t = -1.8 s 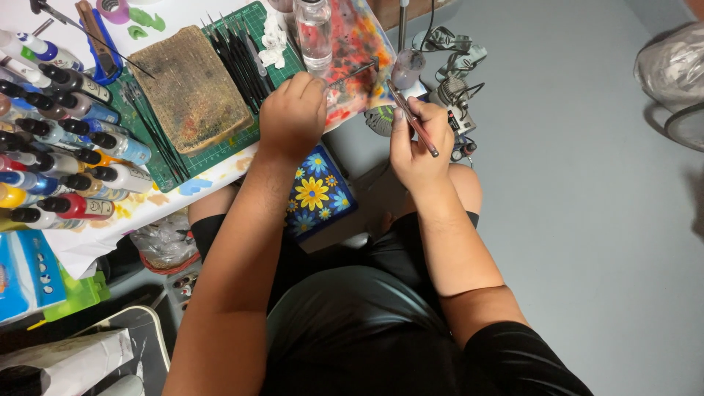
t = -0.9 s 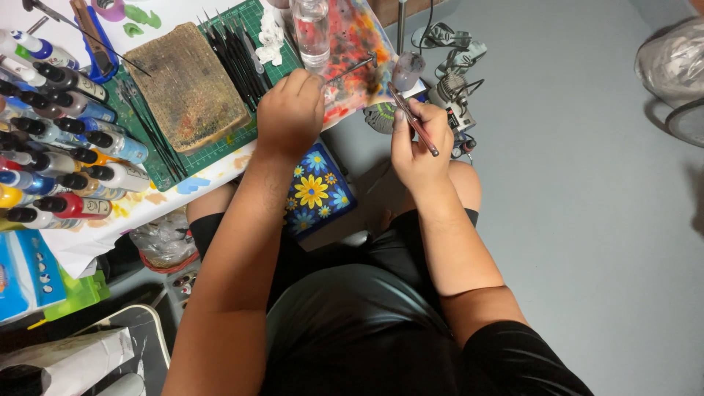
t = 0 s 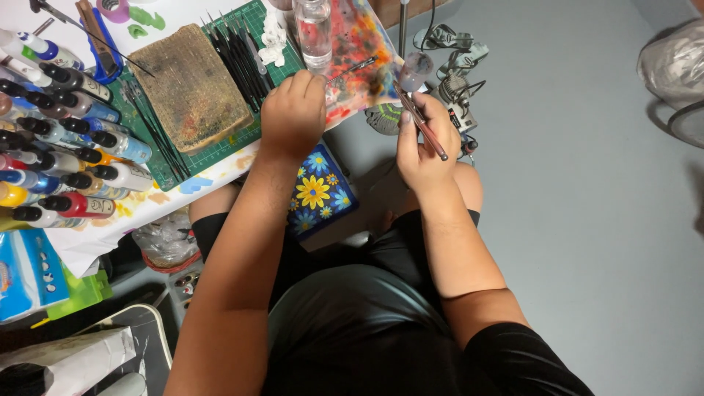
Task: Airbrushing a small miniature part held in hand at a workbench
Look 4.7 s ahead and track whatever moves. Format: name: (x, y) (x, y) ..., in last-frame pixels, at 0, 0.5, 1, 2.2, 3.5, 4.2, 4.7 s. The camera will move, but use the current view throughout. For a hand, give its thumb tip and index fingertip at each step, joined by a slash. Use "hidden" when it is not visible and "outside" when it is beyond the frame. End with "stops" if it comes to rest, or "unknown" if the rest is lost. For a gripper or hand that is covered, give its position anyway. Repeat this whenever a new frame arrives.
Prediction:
airbrush with red handle: (421, 122) (417, 113) (412, 114) (412, 110) (413, 117) (412, 118) (424, 114)

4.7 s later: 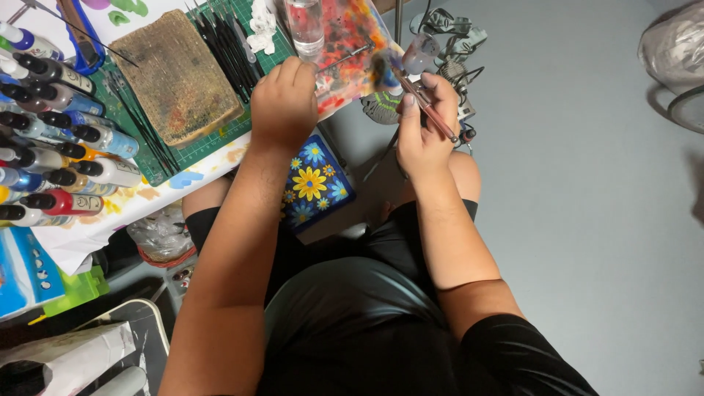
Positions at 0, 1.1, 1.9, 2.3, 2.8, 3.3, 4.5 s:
airbrush with red handle: (421, 102) (421, 97) (413, 124) (407, 121) (405, 119) (405, 118) (421, 115)
thin clip stick with miniature part: (342, 61) (343, 61) (358, 112) (359, 120) (361, 120) (362, 115) (352, 104)
left hand: (296, 82)/(310, 76) (296, 82)/(310, 78) (354, 122)/(361, 122) (358, 126)/(367, 127) (360, 126)/(367, 128) (361, 126)/(366, 128) (339, 119)/(345, 115)
right hand: (412, 99)/(426, 79) (410, 91)/(421, 81) (403, 113)/(412, 98) (399, 114)/(408, 105) (395, 112)/(405, 103) (397, 113)/(406, 103) (412, 107)/(420, 100)

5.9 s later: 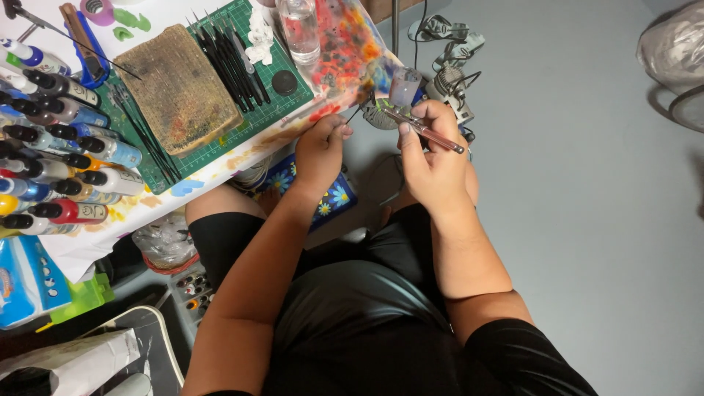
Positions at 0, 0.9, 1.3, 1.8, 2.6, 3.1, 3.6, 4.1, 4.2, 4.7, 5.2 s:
airbrush with red handle: (422, 129) (430, 141) (427, 142) (424, 140) (435, 133) (434, 127) (448, 125) (417, 108) stops
thin clip stick with miniature part: (353, 114) (356, 123) (356, 123) (355, 121) (357, 128) (360, 132) (356, 111) stops
left hand: (343, 125)/(348, 123) (348, 125)/(350, 120) (348, 126)/(350, 121) (351, 129)/(352, 125) (349, 132)/(350, 129) (350, 133)/(352, 131) (352, 129)/(349, 128) stops
right hand: (408, 123)/(415, 111) (415, 136)/(423, 124) (414, 135)/(421, 124) (413, 135)/(420, 124) (420, 130)/(425, 118) (419, 122)/(424, 110) (435, 117)/(443, 100) (403, 98)/(411, 85) (401, 98)/(411, 87) (400, 101)/(410, 89) (405, 98)/(415, 88)

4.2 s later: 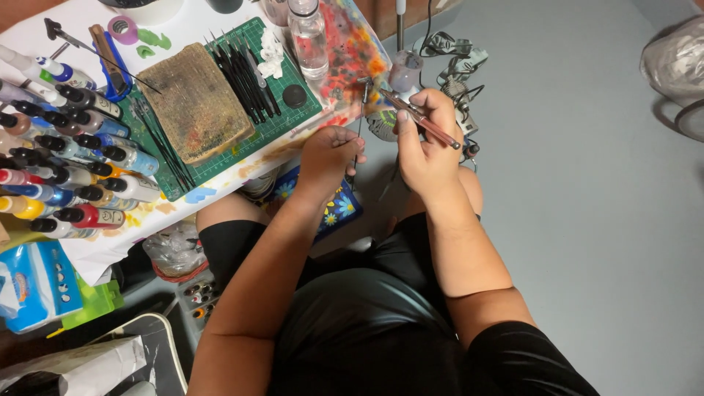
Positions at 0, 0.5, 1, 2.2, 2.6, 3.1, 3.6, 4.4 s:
airbrush with red handle: (418, 118) (417, 121) (422, 120) (421, 122) (420, 123) (424, 126) (424, 127) (415, 132)
right hand: (405, 111)/(414, 100) (404, 113)/(413, 102) (409, 111)/(419, 101) (410, 113)/(419, 102) (408, 115)/(416, 106) (413, 117)/(420, 102) (413, 117)/(423, 108) (403, 123)/(413, 115)

